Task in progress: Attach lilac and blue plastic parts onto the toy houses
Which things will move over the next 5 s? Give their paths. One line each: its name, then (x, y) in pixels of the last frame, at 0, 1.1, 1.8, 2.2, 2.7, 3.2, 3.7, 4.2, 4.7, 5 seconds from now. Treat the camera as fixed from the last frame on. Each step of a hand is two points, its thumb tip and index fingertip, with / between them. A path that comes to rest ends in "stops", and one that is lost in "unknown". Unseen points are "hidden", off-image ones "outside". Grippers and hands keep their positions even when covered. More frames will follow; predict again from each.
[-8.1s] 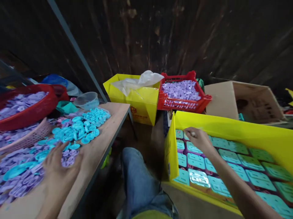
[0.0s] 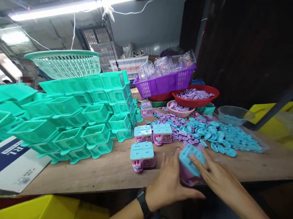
pink toy house with blue roof: (142, 156) (151, 158) (148, 160) stops
pink toy house with blue roof: (191, 164) (174, 158) (177, 160) (177, 157) stops
lilac rectangular plastic part: hidden hidden hidden hidden (158, 119) (143, 122) (144, 131) (144, 132) (140, 130) (139, 129)
left hand: (206, 202)/(185, 149) (154, 155)/(155, 145) (144, 134)/(142, 128) (141, 142)/(141, 133) (151, 132)/(146, 127) (146, 128)/(146, 127) (141, 128)/(142, 132) (139, 130)/(140, 132) (137, 130)/(137, 128) (142, 126)/(146, 123)
right hand: (195, 158)/(200, 147) (178, 163)/(185, 149) (188, 150)/(188, 146) (184, 134)/(181, 134) (152, 119)/(154, 116) (141, 122)/(145, 127) (144, 129)/(146, 133) (150, 119)/(149, 122) (160, 121)/(163, 121) (162, 120)/(162, 120)

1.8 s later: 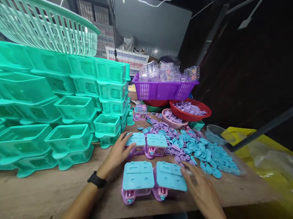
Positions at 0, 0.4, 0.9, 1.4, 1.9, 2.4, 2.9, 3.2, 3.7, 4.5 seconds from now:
lilac rectangular plastic part: hidden hidden (154, 128) (138, 130) (136, 138) (135, 139) (131, 136) stops
left hand: (135, 142)/(133, 133) (130, 152)/(131, 141) (145, 144)/(140, 136) (141, 138)/(140, 136) (133, 134)/(133, 139) (131, 137)/(130, 139) (127, 137)/(128, 134) (136, 134)/(141, 131) (148, 144)/(155, 138) (128, 148)/(136, 145)
right hand: (182, 168)/(179, 161) (174, 147)/(171, 145) (150, 128)/(150, 124) (138, 131)/(138, 135) (136, 136)/(137, 140) (144, 126)/(142, 128) (152, 128)/(155, 128) (157, 128)/(155, 128) (156, 131)/(157, 135) (146, 136)/(144, 134)

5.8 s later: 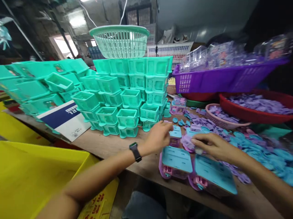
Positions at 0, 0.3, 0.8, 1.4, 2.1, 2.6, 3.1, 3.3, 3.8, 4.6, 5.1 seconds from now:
pink toy house with blue roof: (176, 163) (176, 163) (178, 165) (170, 160) (166, 158) (168, 155) stops
pink toy house with blue roof: (212, 176) (212, 176) (212, 176) (212, 176) (212, 176) (212, 176) (212, 176) (212, 176) (215, 181) (203, 177) (206, 170)
lilac rectangular plastic part: hidden (174, 148) (174, 151) (166, 147) (162, 148) (164, 144) stops
lilac rectangular plastic part: hidden hidden hidden hidden hidden (199, 115) (206, 139) (218, 150) (210, 160) (200, 162) (206, 160)
left hand: (171, 134)/(174, 135) (169, 141)/(167, 143) (174, 149)/(171, 149) (166, 145)/(163, 149) (164, 143)/(162, 147) (166, 133)/(166, 127) (206, 144)/(203, 138) (208, 158)/(209, 151) (196, 172)/(213, 164) (188, 166)/(196, 161) (197, 161)/(202, 159)

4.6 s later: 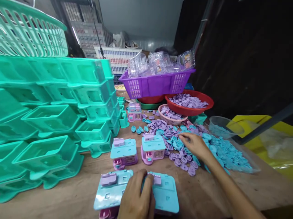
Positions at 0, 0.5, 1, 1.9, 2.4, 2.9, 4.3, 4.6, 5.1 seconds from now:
pink toy house with blue roof: (161, 194) (163, 187) stops
small lilac plastic part: hidden hidden hidden (148, 122) (131, 139) (129, 140) (131, 140) (128, 142) (128, 142)
small lilac plastic part: hidden hidden hidden hidden hidden hidden hidden (155, 123) (131, 162)
left hand: (145, 189)/(152, 179) (152, 181)/(156, 175) (151, 147)/(158, 142) (134, 133)/(142, 125) (129, 136)/(131, 136) (118, 157)/(133, 148) (119, 154)/(132, 148) (137, 143)/(138, 128) (128, 174)/(126, 166)
right hand: (179, 137)/(175, 139) (168, 129)/(166, 129) (158, 134)/(158, 137) (147, 121)/(145, 121) (132, 136)/(133, 138) (131, 140)/(134, 142) (157, 123)/(157, 122) (152, 120)/(151, 123) (128, 161)/(130, 156)

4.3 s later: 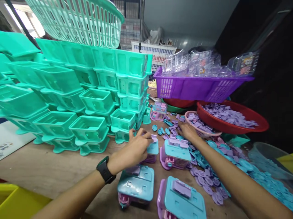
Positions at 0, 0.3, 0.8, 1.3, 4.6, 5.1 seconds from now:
small lilac plastic part: hidden (181, 129) (156, 160) (144, 167) hidden hidden
small lilac plastic part: hidden hidden hidden hidden (190, 130) (196, 129)
left hand: (140, 148)/(152, 147) (162, 145)/(166, 129) (151, 172)/(151, 164) (128, 187)/(147, 173) unknown
right hand: (179, 129)/(179, 127) (180, 125)/(176, 128) (154, 160)/(153, 155) (146, 166)/(146, 168) (188, 133)/(183, 125) (195, 129)/(191, 126)

